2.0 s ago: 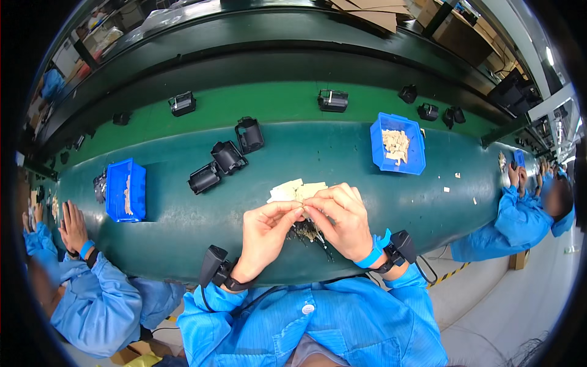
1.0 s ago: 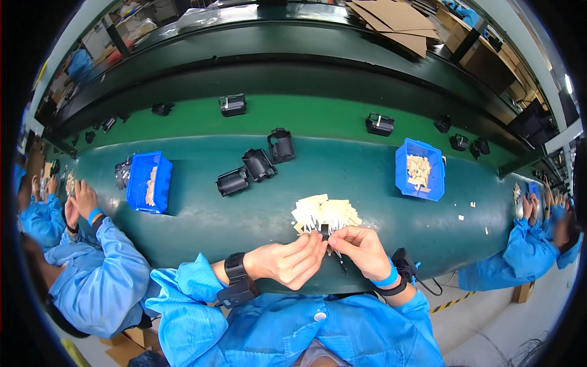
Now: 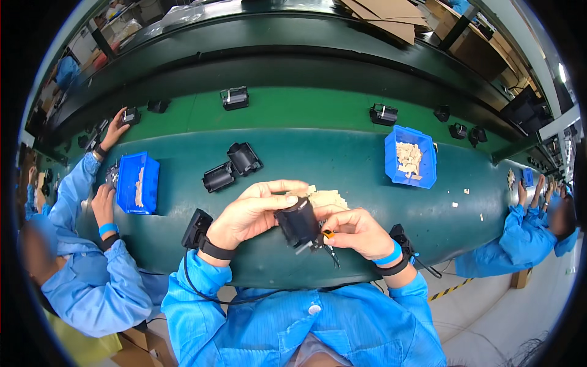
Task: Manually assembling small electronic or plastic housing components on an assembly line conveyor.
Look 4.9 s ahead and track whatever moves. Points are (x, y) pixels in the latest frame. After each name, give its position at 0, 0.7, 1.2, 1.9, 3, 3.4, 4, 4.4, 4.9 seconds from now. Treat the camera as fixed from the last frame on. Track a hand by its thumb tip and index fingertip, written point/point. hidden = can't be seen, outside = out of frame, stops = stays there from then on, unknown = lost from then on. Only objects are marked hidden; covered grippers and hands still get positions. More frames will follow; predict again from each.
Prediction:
black plastic housing: (298, 223) (290, 214) (288, 217) (285, 218) (287, 224) (287, 225) stops
black and orange flex antenna with wire: (326, 235) (301, 231) (299, 231) (295, 231) (289, 232) (289, 231) (287, 231) stops
left hand: (293, 199)/(307, 192) (278, 226)/(278, 202) (296, 244)/(276, 207) (293, 241)/(274, 209) (292, 246)/(281, 213) (291, 245)/(281, 214) (290, 247)/(281, 215) stops
right hand: (327, 241)/(323, 238) (306, 238)/(306, 238) (306, 238)/(305, 236) (302, 238)/(302, 236) (305, 230)/(308, 226) (305, 230)/(306, 228) (302, 230)/(303, 229) (301, 230)/(302, 226) (298, 228)/(302, 214)

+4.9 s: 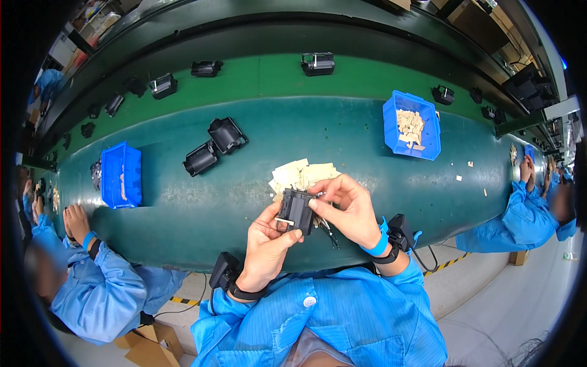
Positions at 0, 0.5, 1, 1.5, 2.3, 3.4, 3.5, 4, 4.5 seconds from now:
black plastic housing: (296, 211) (302, 212) (288, 192) (299, 202) (291, 201) (297, 220) (291, 214) (293, 198) (294, 205)
black and orange flex antenna with wire: (296, 216) (296, 217) (296, 204) (298, 207) (297, 212) (300, 222) (293, 220) (296, 211) (291, 222)
beige backing paper scrap: hidden hidden hidden (298, 207) (300, 212) (373, 202) (416, 128) hidden hidden
left hand: (301, 231)/(291, 197) (299, 237)/(297, 201) (283, 203)/(286, 193) (293, 212)/(299, 199) (295, 218)/(295, 205) (289, 217)/(300, 218) (279, 221)/(291, 219) (288, 226)/(291, 214) (284, 222)/(274, 202)
right hand: (313, 211)/(316, 195) (306, 215)/(305, 185) (310, 216)/(312, 203) (318, 215)/(310, 200) (311, 216)/(308, 207) (370, 196)/(378, 194) (429, 141)/(428, 128) (298, 226)/(304, 185) (299, 232)/(305, 190)

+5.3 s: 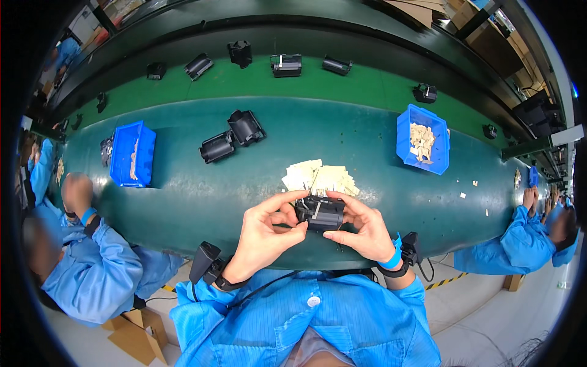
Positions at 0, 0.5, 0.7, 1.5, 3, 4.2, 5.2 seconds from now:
black plastic housing: (320, 213) (316, 215) (314, 214) (307, 219) (286, 214) (285, 72) (326, 64)
black plastic housing: (198, 66) (198, 66) (198, 66) (198, 66) (198, 66) (259, 55) (285, 136)
black and orange flex antenna with wire: (314, 212) (307, 215) (306, 215) (308, 219) (299, 206) (291, 81) hidden
left hand: (305, 227)/(306, 192) (302, 226)/(304, 202) (302, 223)/(302, 202) (297, 227)/(295, 201) (288, 219)/(288, 190) (256, 74)/(265, 67) (266, 158)/(272, 151)
right hand: (328, 236)/(329, 193) (327, 237)/(329, 195) (324, 236)/(329, 198) (322, 242)/(324, 202) (317, 231)/(314, 192) (300, 98)/(304, 71) (399, 131)/(402, 130)

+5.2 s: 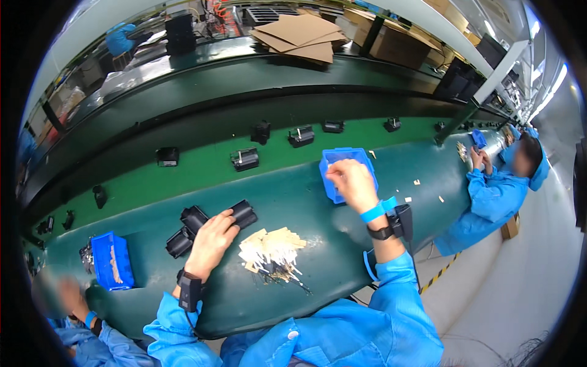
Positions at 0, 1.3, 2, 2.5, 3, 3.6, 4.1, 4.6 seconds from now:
black plastic housing: (239, 217) (238, 216) (238, 216) (238, 216) (238, 216) (231, 209) (261, 257) (265, 263)
blue bin of paper scraps: (347, 172) (326, 182) (324, 190) stops
black and orange flex antenna with wire: hidden (268, 250) (277, 263) (281, 267) (273, 268) (298, 248) (276, 264) (276, 271)
left hand: (231, 237)/(233, 230) (263, 253)/(264, 250) (275, 270)/(275, 265) (274, 272)/(275, 266) (270, 288)/(273, 277) (242, 221)/(241, 212) (251, 265)/(255, 253) (272, 285)/(258, 255)
right hand: (329, 176)/(331, 174) (312, 217)/(309, 200) (287, 266)/(284, 258) (295, 257)/(292, 255) (285, 273)/(285, 269) (301, 255)/(299, 252) (281, 271)/(281, 269) (285, 277)/(286, 275)

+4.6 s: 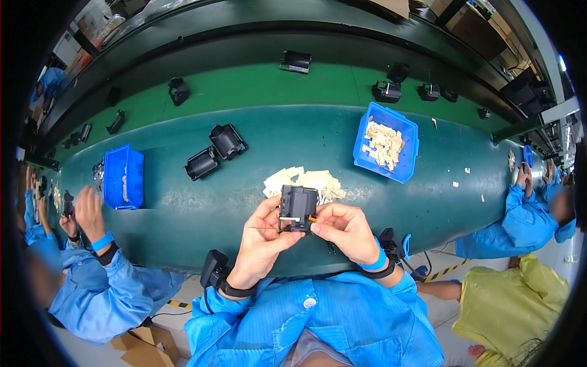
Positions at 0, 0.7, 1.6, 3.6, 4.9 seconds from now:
black plastic housing: (298, 208) (300, 209) (303, 213) (306, 217) (306, 219)
left hand: (298, 235)/(291, 195) (306, 235)/(293, 196) (308, 235)/(298, 201) (311, 241)/(304, 208) (311, 243)/(304, 208)
right hand: (315, 229)/(317, 226) (315, 228)/(319, 228) (319, 226)/(325, 218) stops

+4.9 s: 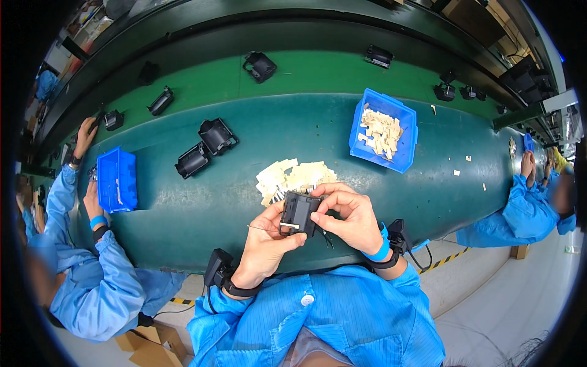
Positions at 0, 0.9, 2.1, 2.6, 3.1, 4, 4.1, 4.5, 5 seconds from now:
black plastic housing: (300, 215) (309, 211) (297, 215) (298, 206) (304, 207) (306, 221) (306, 224) (294, 203) (301, 206)
black and orange flex antenna with wire: (300, 218) (299, 209) (306, 219) (305, 220) (308, 220) (308, 224) (314, 227) (295, 213) (300, 220)
beige backing paper scrap: hidden hidden (308, 219) (309, 219) (309, 219) (316, 238) (347, 238) hidden hidden
left hand: (306, 238)/(298, 202) (295, 233)/(290, 192) (293, 222)/(297, 209) (301, 227)/(299, 214) (301, 223)/(299, 211) (298, 221)/(301, 218) (295, 223)/(299, 219) (278, 219)/(286, 214) (294, 230)/(272, 201)
right hand: (315, 219)/(318, 215) (316, 215)/(313, 189) (320, 223)/(315, 215) (315, 220)/(319, 212) (318, 220)/(321, 215) (331, 234)/(331, 226) (360, 220)/(361, 214) (325, 248)/(330, 184) (303, 234)/(315, 186)

